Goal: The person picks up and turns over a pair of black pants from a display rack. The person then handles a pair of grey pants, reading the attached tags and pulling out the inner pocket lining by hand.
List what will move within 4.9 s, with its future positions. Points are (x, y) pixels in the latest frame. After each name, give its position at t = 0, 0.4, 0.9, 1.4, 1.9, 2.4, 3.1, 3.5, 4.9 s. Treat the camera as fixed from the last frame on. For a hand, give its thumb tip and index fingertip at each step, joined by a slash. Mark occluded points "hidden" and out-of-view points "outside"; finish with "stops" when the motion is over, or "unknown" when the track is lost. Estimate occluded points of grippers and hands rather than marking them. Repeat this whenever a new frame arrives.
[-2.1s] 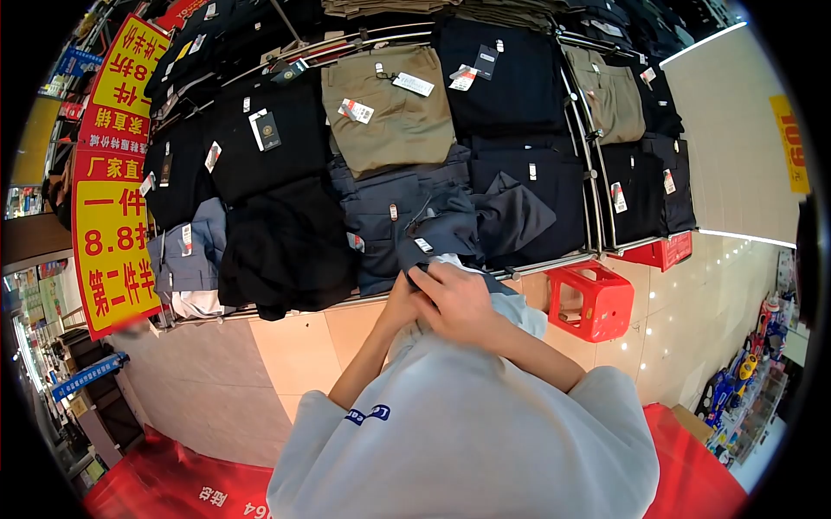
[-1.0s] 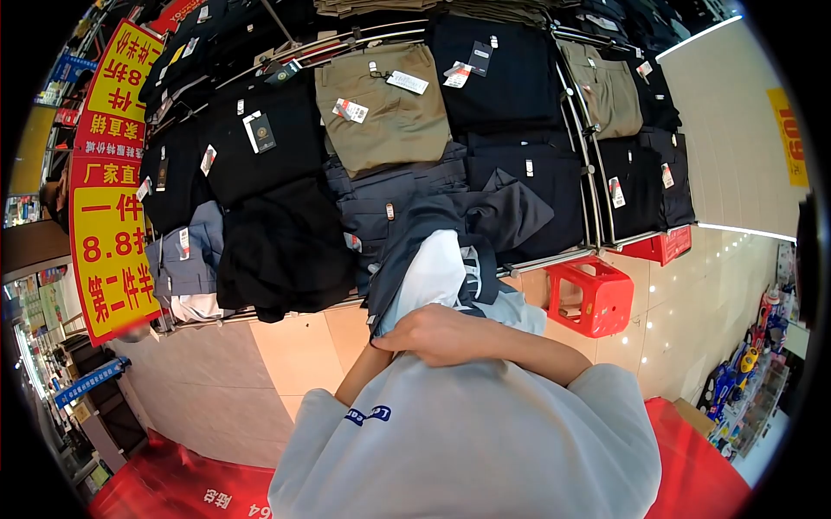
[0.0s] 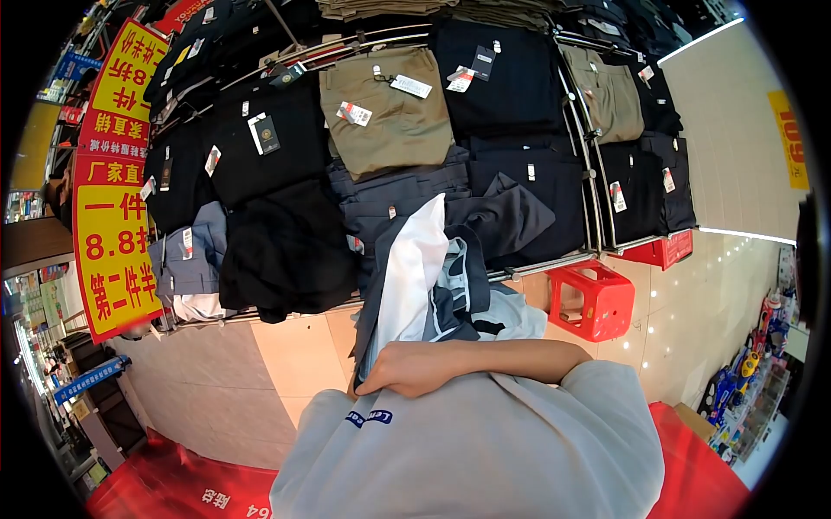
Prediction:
left hand: (442, 281)/(440, 252) (443, 273)/(441, 245) (438, 269)/(438, 240) (438, 246)/(435, 223) (448, 244)/(452, 240) (447, 250)/(446, 254) (449, 257)/(443, 253) (440, 268)/(440, 240) (471, 248)/(475, 230)
right hand: (394, 386)/(364, 394) (388, 383)/(363, 385) (426, 305)/(416, 296) (467, 236)/(462, 223) (459, 232)/(456, 225) (464, 233)/(461, 228) (451, 257)/(452, 241) (448, 261)/(449, 248) (497, 215)/(498, 216)

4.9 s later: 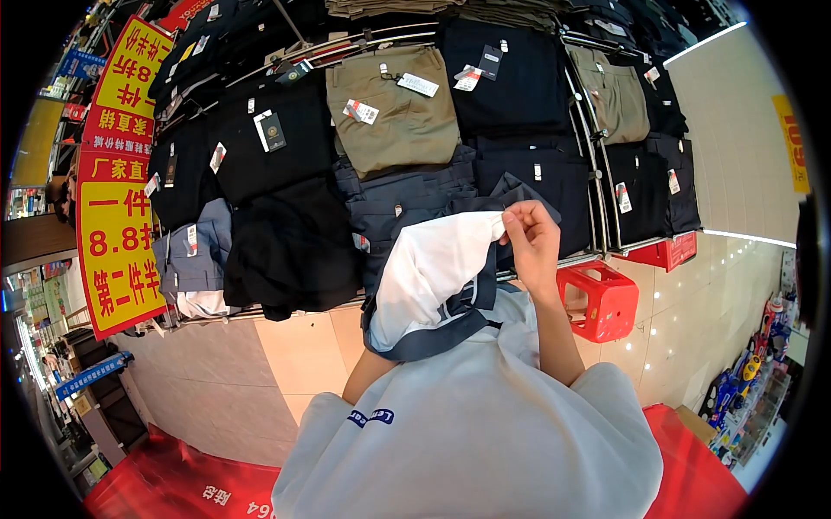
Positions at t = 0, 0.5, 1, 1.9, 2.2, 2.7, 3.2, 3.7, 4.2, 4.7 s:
left hand: (479, 248)/(483, 230) (465, 255)/(471, 230) (450, 259)/(454, 235) (457, 264)/(459, 237) (454, 269)/(458, 242) (454, 274)/(458, 247) (464, 273)/(468, 244) (472, 273)/(476, 243) (475, 272)/(479, 242) (479, 272)/(484, 242)
right hand: (505, 215)/(506, 216) (507, 211)/(510, 217) (489, 226)/(497, 240) (498, 223)/(499, 234) (496, 220)/(502, 226) (487, 228)/(488, 228) (498, 230)/(495, 209) (507, 215)/(505, 216) (509, 216)/(500, 231) (518, 210)/(498, 203)

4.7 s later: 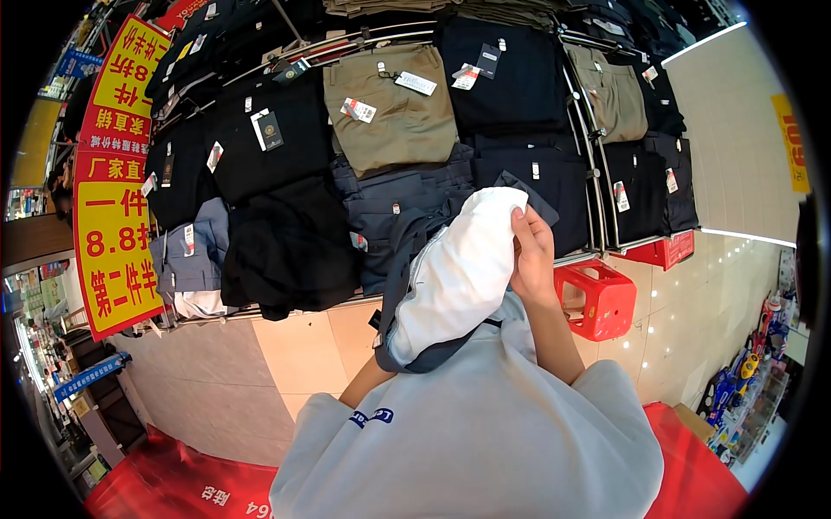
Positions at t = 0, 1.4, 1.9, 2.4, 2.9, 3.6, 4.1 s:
grey pants with white pocket lining: (451, 278) (439, 278) (440, 275) (434, 252) (418, 285) (426, 281) (430, 270)
left hand: (477, 271)/(483, 241) (461, 270)/(470, 243) (463, 270)/(461, 237) (455, 231)/(452, 204) (433, 246)/(424, 215) (453, 259)/(451, 227) (447, 255)/(440, 220)
right hand: (517, 209)/(496, 201) (497, 215)/(491, 223) (480, 226)/(487, 223) (427, 336)/(428, 303) (416, 365)/(407, 355) (443, 207)/(448, 214) (451, 181)/(446, 203)

